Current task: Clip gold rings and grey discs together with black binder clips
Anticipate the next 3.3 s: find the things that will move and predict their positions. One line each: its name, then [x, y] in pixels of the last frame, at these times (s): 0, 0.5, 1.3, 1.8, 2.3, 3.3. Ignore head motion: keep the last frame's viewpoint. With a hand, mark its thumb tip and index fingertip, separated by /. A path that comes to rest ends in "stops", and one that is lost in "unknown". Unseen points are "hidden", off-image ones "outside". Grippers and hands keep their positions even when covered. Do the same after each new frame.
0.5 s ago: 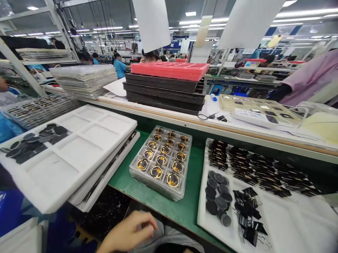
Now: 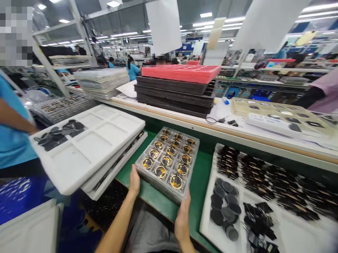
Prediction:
stack of clear trays of gold rings: [166, 162] [156, 156] [156, 156] [156, 156] [156, 156] hidden
empty white compartment tray: [29, 232] [29, 232] outside outside stops
white compartment tray with grey discs: [87, 141] [87, 141] [87, 141] [87, 141] [87, 141] outside
left hand: [131, 163]/[139, 161] [125, 249]/[122, 234] outside unknown
right hand: [184, 202]/[188, 188] [149, 236]/[148, 228] outside unknown

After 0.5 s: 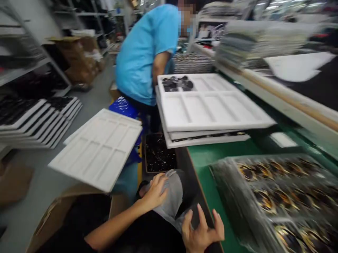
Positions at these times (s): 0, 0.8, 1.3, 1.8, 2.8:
empty white compartment tray: [98, 149] [96, 153] [90, 138] stops
white compartment tray with grey discs: [209, 100] [209, 100] [209, 100] [209, 100] [152, 88]
left hand: [166, 190]/[169, 181] [79, 183]/[80, 182] unknown
right hand: [191, 210]/[198, 207] [146, 190]/[143, 183] unknown

